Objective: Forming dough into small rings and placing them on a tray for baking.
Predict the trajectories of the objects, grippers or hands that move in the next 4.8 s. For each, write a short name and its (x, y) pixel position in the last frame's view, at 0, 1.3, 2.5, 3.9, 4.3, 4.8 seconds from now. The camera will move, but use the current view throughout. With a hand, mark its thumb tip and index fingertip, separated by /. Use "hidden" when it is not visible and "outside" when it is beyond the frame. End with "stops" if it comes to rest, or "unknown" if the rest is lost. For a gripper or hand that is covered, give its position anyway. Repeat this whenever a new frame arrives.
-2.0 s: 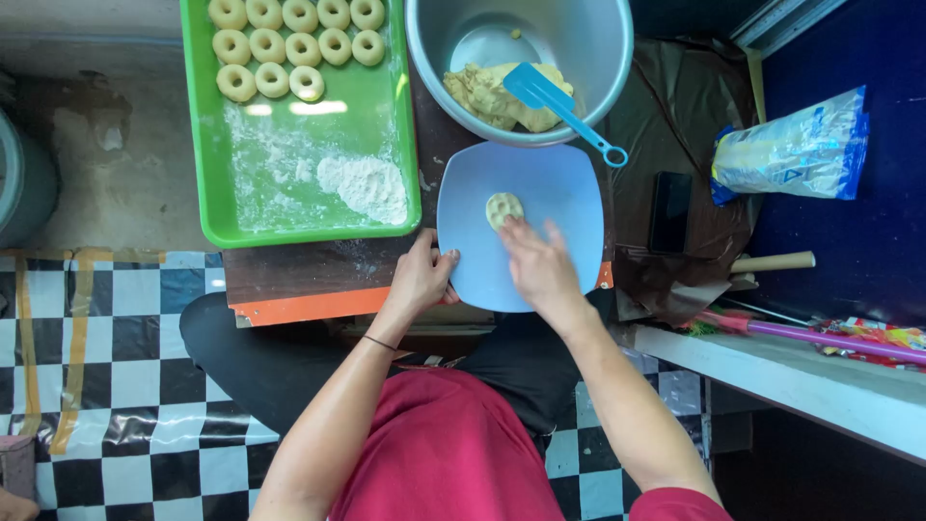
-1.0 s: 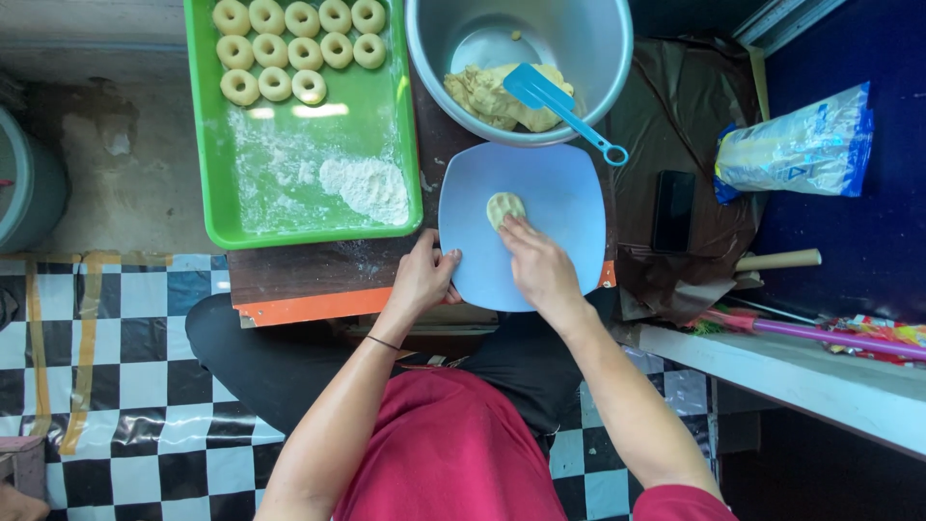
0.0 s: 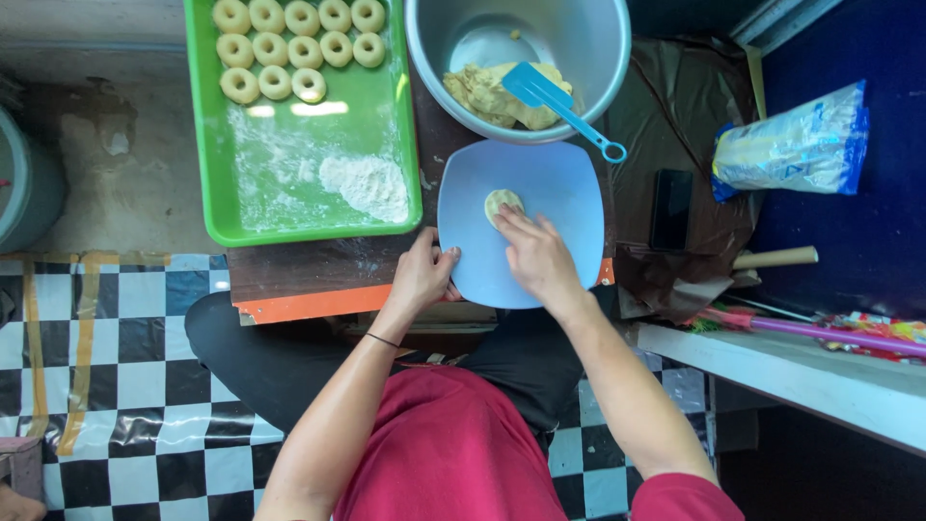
right hand: (515, 244)/(494, 218) (521, 216)/(502, 189) (520, 243)/(496, 214) (512, 234)/(495, 204) (510, 248)/(488, 219) (516, 249)/(499, 211)

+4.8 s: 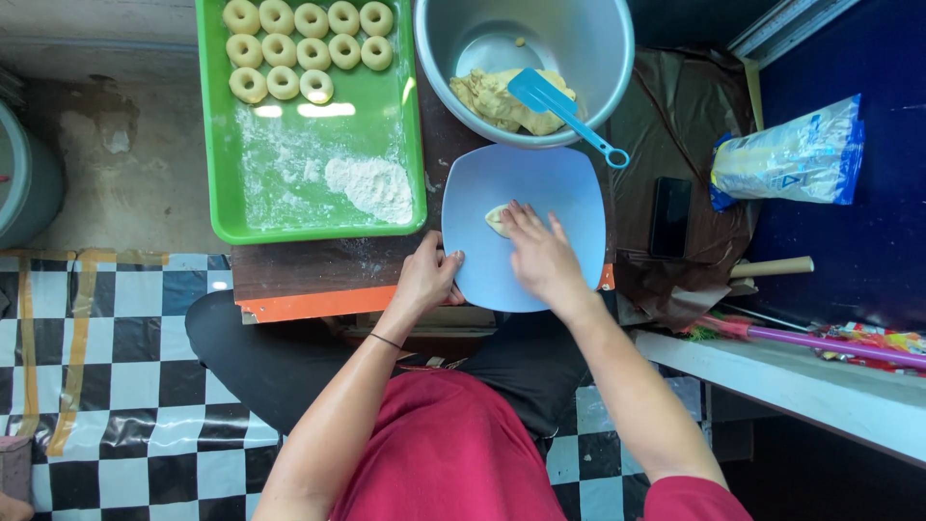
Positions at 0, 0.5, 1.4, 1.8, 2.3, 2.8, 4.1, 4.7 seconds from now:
small pale dough piece: (499, 220) (498, 227) (500, 239) (511, 235) (568, 265) (587, 290) (579, 283) (568, 276)
left hand: (461, 255)/(456, 251) (458, 256)/(455, 251) (456, 258)/(451, 252) (484, 245)/(480, 223) (551, 283)/(563, 255) (585, 311)/(595, 258) (558, 291)/(566, 263) (547, 288)/(543, 273)
right hand: (519, 252)/(502, 215) (519, 256)/(501, 215) (527, 275)/(503, 229) (506, 245)/(523, 235) (605, 254)/(600, 233) (624, 281)/(562, 296) (591, 293)/(603, 273) (576, 296)/(599, 277)

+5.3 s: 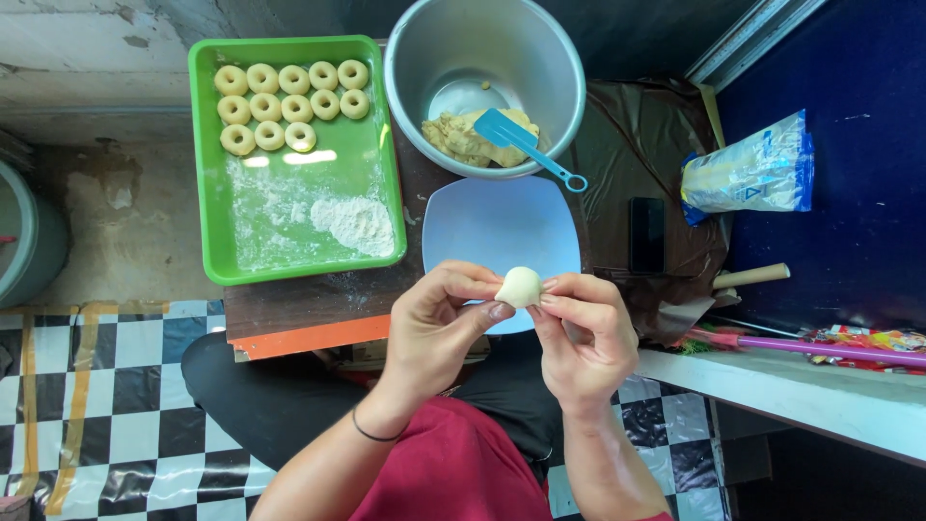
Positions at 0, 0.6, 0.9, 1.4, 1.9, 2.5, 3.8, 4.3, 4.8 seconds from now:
small pale dough piece: (519, 287) (520, 266) (531, 270) (528, 284) (499, 281) (497, 283) (501, 297) (500, 309) (491, 292)
left hand: (504, 307)/(495, 290) (511, 299)/(507, 283) (512, 310)/(537, 293) (503, 299)/(496, 239) (499, 288)/(501, 259) (489, 283)/(497, 254) (501, 312)/(499, 267) (496, 317)/(505, 287) (496, 301)/(497, 265)
right hand: (523, 296)/(540, 299) (516, 286)/(527, 286) (543, 300)/(548, 291) (545, 290)/(553, 275) (516, 285)/(521, 274) (514, 298)/(527, 273) (521, 301)/(539, 287) (525, 302)/(532, 289) (496, 314)/(512, 278)

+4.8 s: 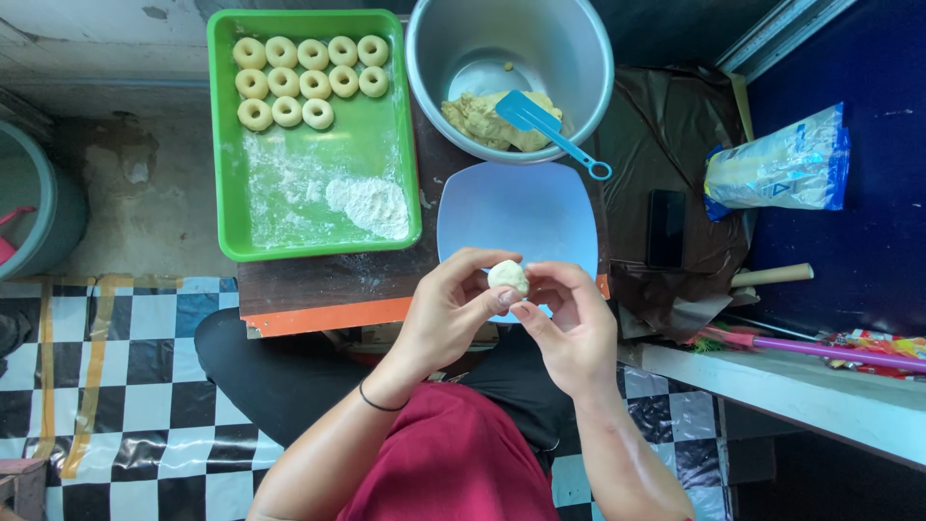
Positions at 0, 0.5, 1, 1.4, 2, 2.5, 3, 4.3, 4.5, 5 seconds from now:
left hand: (512, 289)/(513, 252) (447, 244)/(490, 249) (448, 227)/(520, 207) (452, 242)/(507, 213) (455, 284)/(509, 235) (452, 291)/(499, 239) (468, 237)/(528, 218) (454, 308)/(506, 237) (486, 261)/(555, 232) (480, 262)/(519, 224)
right hand: (511, 302)/(528, 266) (512, 290)/(526, 263) (436, 347)/(437, 226) (445, 330)/(462, 228) (430, 391)/(427, 280) (448, 347)/(457, 240) (451, 335)/(464, 255) (431, 357)/(456, 249) (438, 345)/(457, 252) (459, 319)/(481, 231)

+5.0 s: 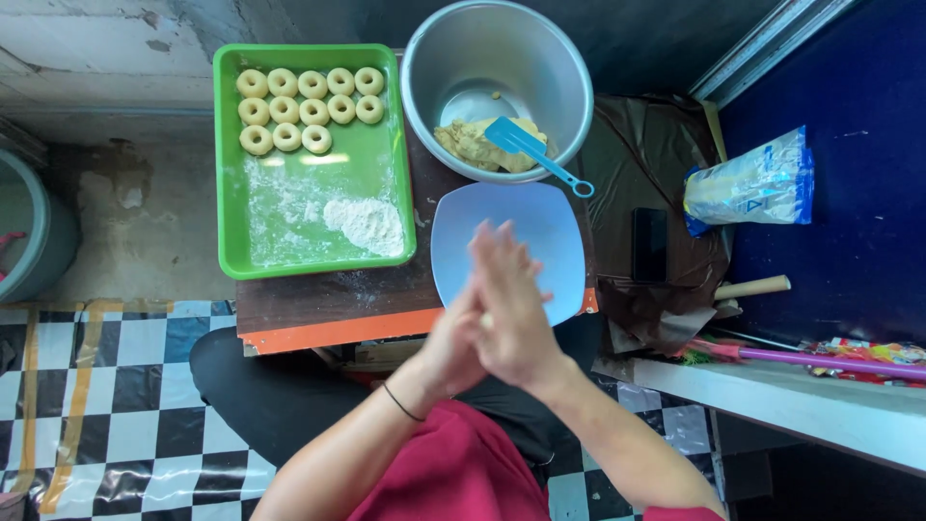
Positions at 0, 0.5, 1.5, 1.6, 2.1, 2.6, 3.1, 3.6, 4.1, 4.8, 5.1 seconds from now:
left hand: (470, 271)/(506, 235) (448, 258)/(519, 244) (457, 279)/(513, 265) (449, 270)/(524, 254) (441, 255)/(499, 229) (466, 273)/(520, 249) (477, 302)/(527, 243) (469, 275)/(532, 251) (477, 258)/(529, 242) (474, 257)/(529, 248) (468, 255)/(527, 246)
right hand: (452, 324)/(471, 240) (436, 376)/(448, 271) (427, 396)/(435, 273) (434, 382)/(438, 282) (433, 370)/(445, 268) (438, 374)/(465, 265) (469, 339)/(488, 235) (463, 319)/(489, 226) (469, 327)/(487, 237) (430, 386)/(438, 284) (434, 392)/(442, 291)

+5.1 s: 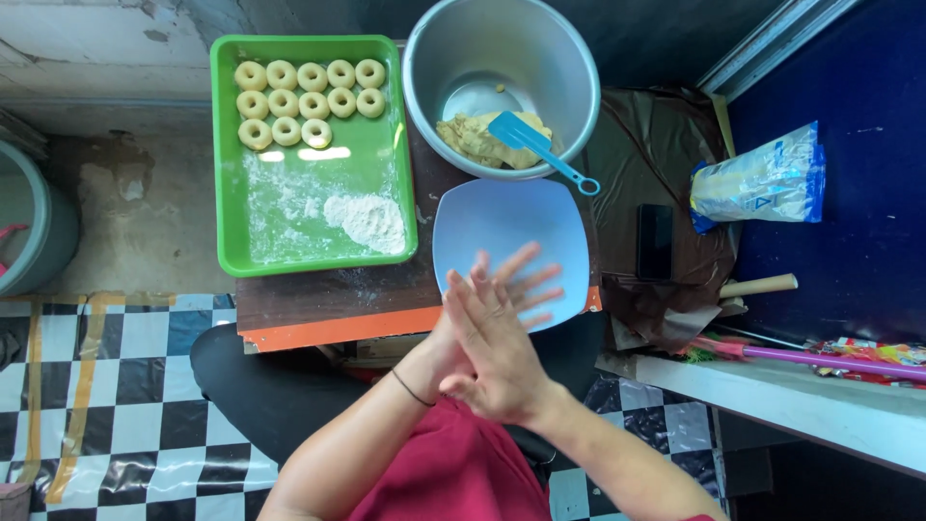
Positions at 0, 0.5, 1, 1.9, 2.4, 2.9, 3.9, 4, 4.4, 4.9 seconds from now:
left hand: (471, 255)/(531, 245) (462, 266)/(531, 255) (477, 302)/(531, 245) (480, 233)/(539, 224) (485, 233)/(544, 227) (482, 235)/(546, 230) (492, 234)/(562, 237) (490, 233)/(554, 236) (482, 231)/(543, 232) (485, 226)/(554, 228)
right hand: (434, 395)/(444, 292) (434, 379)/(455, 271) (470, 333)/(491, 232) (551, 282)/(565, 217) (501, 309)/(511, 259) (497, 316)/(515, 261) (503, 311)/(507, 263) (501, 315)/(513, 263) (497, 314)/(520, 258) (496, 305)/(511, 252)

